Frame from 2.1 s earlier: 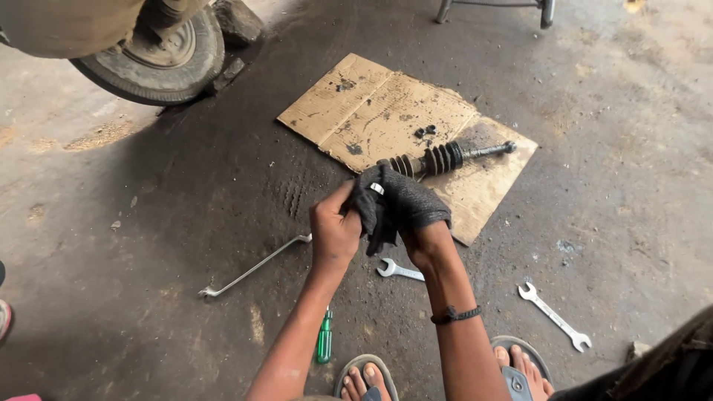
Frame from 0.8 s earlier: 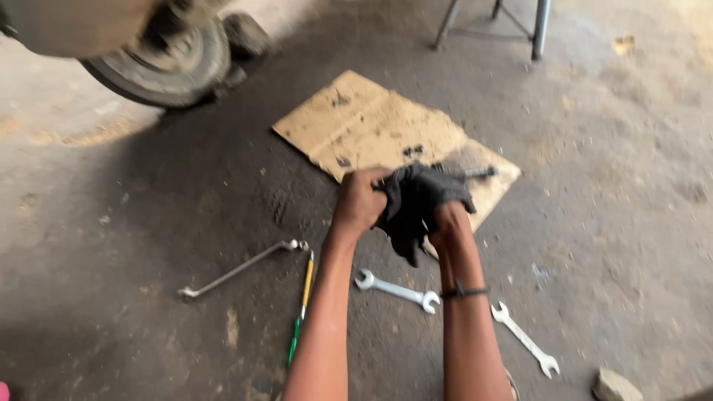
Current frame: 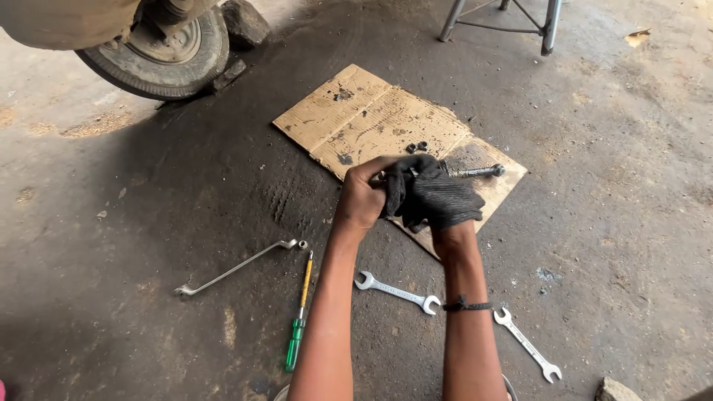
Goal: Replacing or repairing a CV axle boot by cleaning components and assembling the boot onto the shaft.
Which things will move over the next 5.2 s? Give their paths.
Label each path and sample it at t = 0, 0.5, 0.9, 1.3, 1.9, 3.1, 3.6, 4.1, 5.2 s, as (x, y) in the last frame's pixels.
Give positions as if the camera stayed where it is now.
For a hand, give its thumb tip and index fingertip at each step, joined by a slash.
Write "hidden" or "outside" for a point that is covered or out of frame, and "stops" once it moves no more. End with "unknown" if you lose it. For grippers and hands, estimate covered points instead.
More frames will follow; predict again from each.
black rag: (429, 194) (431, 194) (431, 197) (421, 186) (423, 190) (440, 183) (447, 178) (450, 188) (439, 187)
left hand: (395, 183)/(406, 170) (396, 185)/(409, 171) (395, 187)/(415, 175) (393, 179)/(395, 171) (391, 187)/(399, 177) (387, 188)/(398, 165) (391, 189)/(403, 165) (420, 174)/(422, 164) (408, 191)/(417, 168)
right hand: (426, 192)/(424, 191) (434, 186)/(432, 189) (433, 174)/(426, 180) (435, 176)/(429, 181) (437, 179)/(429, 184) (447, 175)/(441, 174) (434, 186)/(435, 184) (456, 179)/(454, 178) (444, 186)/(442, 181)

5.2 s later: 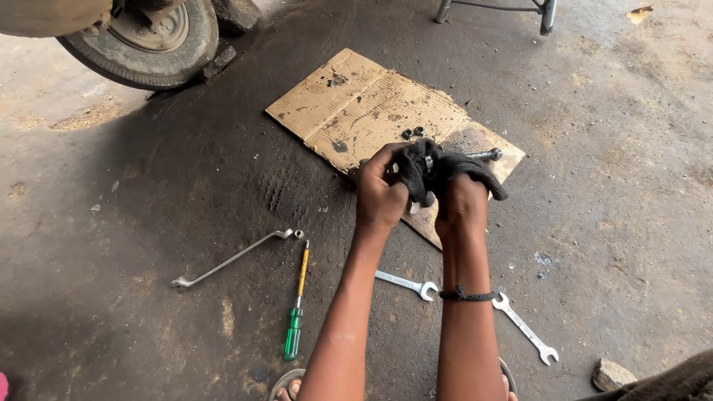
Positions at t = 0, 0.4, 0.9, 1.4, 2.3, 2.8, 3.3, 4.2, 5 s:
black rag: (437, 169) (435, 176) (431, 172) (442, 171) (411, 154) (419, 144) (421, 154) (440, 176) (401, 171)
steel hex nut: hidden hidden hidden hidden hidden hidden hidden (366, 177) (364, 209)
small shiny nut: hidden hidden hidden hidden hidden hidden hidden (366, 162) (358, 197)
left hand: (405, 175)/(414, 150) (396, 174)/(400, 164) (394, 164)/(400, 172) (417, 163)/(424, 161) (391, 171)/(399, 163) (342, 146)/(350, 145) (386, 152)/(394, 149) (369, 162)/(365, 129) (355, 192)/(355, 179)
right hand: (443, 169)/(440, 164) (437, 164)/(431, 159) (444, 156)/(442, 147) (472, 151)/(455, 149) (416, 163)/(413, 165) (429, 132)/(426, 130) (409, 148)/(409, 145) (450, 158)/(433, 151) (389, 164)/(389, 157)

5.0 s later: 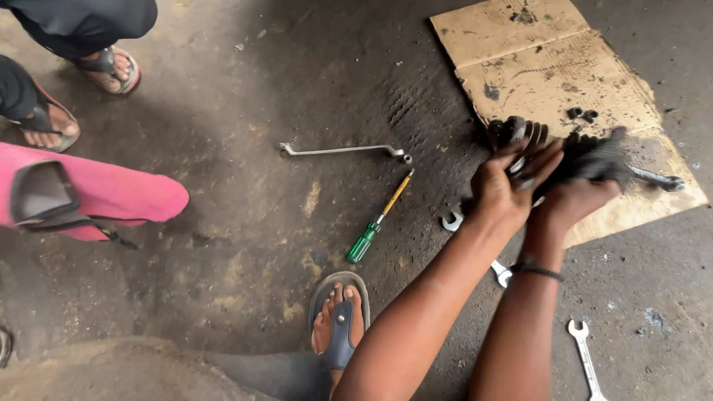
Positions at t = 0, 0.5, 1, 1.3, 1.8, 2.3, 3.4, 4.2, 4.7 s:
black rag: (585, 162) (576, 180) (601, 172) (695, 191) outside outside outside (671, 160) (607, 103)
steel hex nut: (520, 182) hidden hidden hidden (342, 221) (364, 239) stops
small shiny nut: (517, 166) hidden hidden hidden hidden (343, 219) stops
left hand: (513, 159)/(521, 145) (410, 177)/(407, 178) (375, 188)/(375, 186) (351, 206)/(356, 198) (326, 217)/(339, 202) (530, 131)/(550, 127) (600, 108)/(611, 112) (657, 131)/(671, 116) (620, 102)/(614, 92)
right hand: (577, 148)/(580, 140) (608, 183)/(593, 157) (587, 134)/(590, 118) (644, 172)/(665, 156) outside outside outside outside/(682, 120) (648, 58)/(640, 68)

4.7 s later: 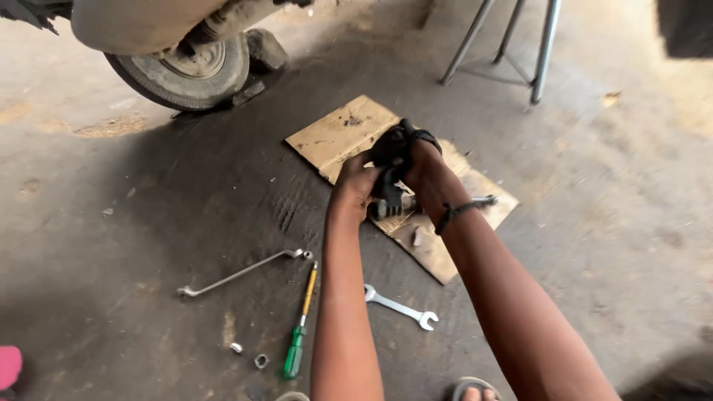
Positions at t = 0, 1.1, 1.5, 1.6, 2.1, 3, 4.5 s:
black rag: (399, 150) (418, 147) (387, 148) (390, 147) (410, 147) (401, 185) (388, 206)
left hand: (401, 150)/(397, 143) (393, 187)/(396, 175) (381, 175)/(383, 173) (384, 175)/(381, 164) (385, 160)/(387, 146) (383, 167)/(386, 165) (366, 180)/(369, 178)
right hand: (408, 114)/(406, 122) (391, 136)/(388, 143) (403, 130)/(387, 138) (395, 140)/(381, 146) (405, 146)/(401, 144) (417, 180)/(406, 171) (392, 197)/(385, 187)

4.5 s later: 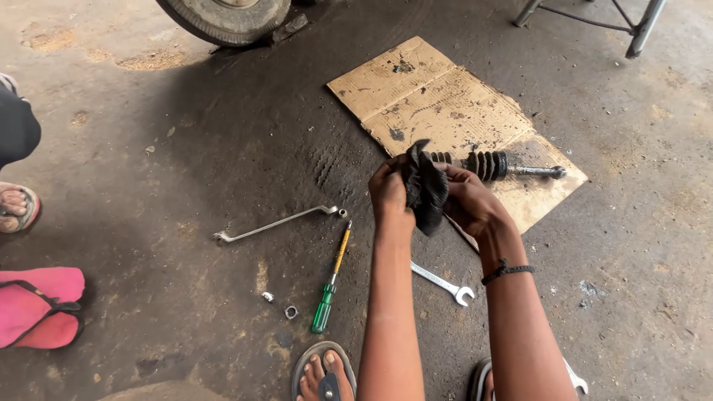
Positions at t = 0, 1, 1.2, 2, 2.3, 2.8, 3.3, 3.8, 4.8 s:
black rag: (424, 187) (456, 176) (450, 175) (439, 172) (436, 179) (428, 179) (428, 174) (432, 176) (439, 176)
left hand: (404, 157)/(407, 154) (439, 156)/(443, 157) (441, 149)/(441, 157) (430, 159)/(428, 156) (422, 167)/(421, 157) (419, 165)/(415, 148) (419, 163)/(421, 152) (419, 158)/(417, 147) (420, 158)/(425, 149)
right hand: (431, 178)/(424, 166) (463, 150)/(453, 145) (459, 152)/(448, 151) (446, 157)/(437, 155) (442, 160)/(433, 158) (440, 153)/(430, 156) (438, 145)/(431, 149) (448, 147)/(438, 151) (438, 155)/(434, 147)

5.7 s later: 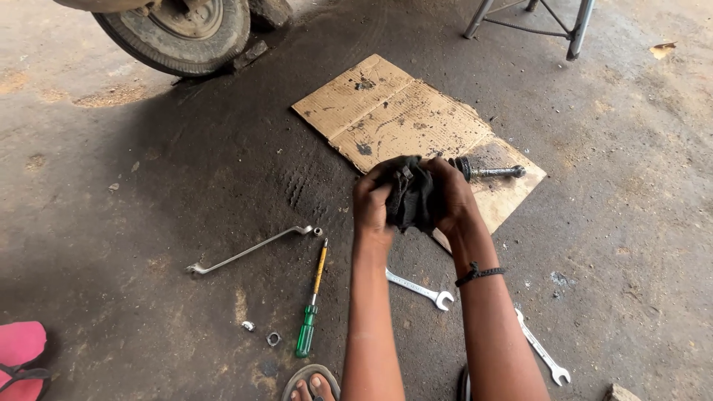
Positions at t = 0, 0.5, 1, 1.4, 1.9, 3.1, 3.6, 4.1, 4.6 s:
black rag: (410, 194) (405, 197) (404, 188) (380, 189) (365, 198) (389, 188) (371, 196) (368, 195) (372, 187)
small greasy black nuts: (405, 175) (394, 166) hidden hidden hidden hidden hidden hidden hidden
left hand: (401, 181)/(404, 163) (388, 176)/(390, 160) (392, 177)/(393, 161) (366, 177)/(368, 162) (349, 180)/(352, 170) (376, 181)/(375, 171) (360, 181)/(365, 171) (349, 183)/(351, 167) (351, 172)/(349, 163)
right hand: (425, 163)/(419, 167) (403, 176)/(400, 168) (414, 166)/(410, 167) (398, 159)/(389, 162) (357, 178)/(357, 173) (397, 162)/(392, 155) (381, 165)/(378, 163) (360, 170)/(361, 174) (354, 164)/(357, 169)

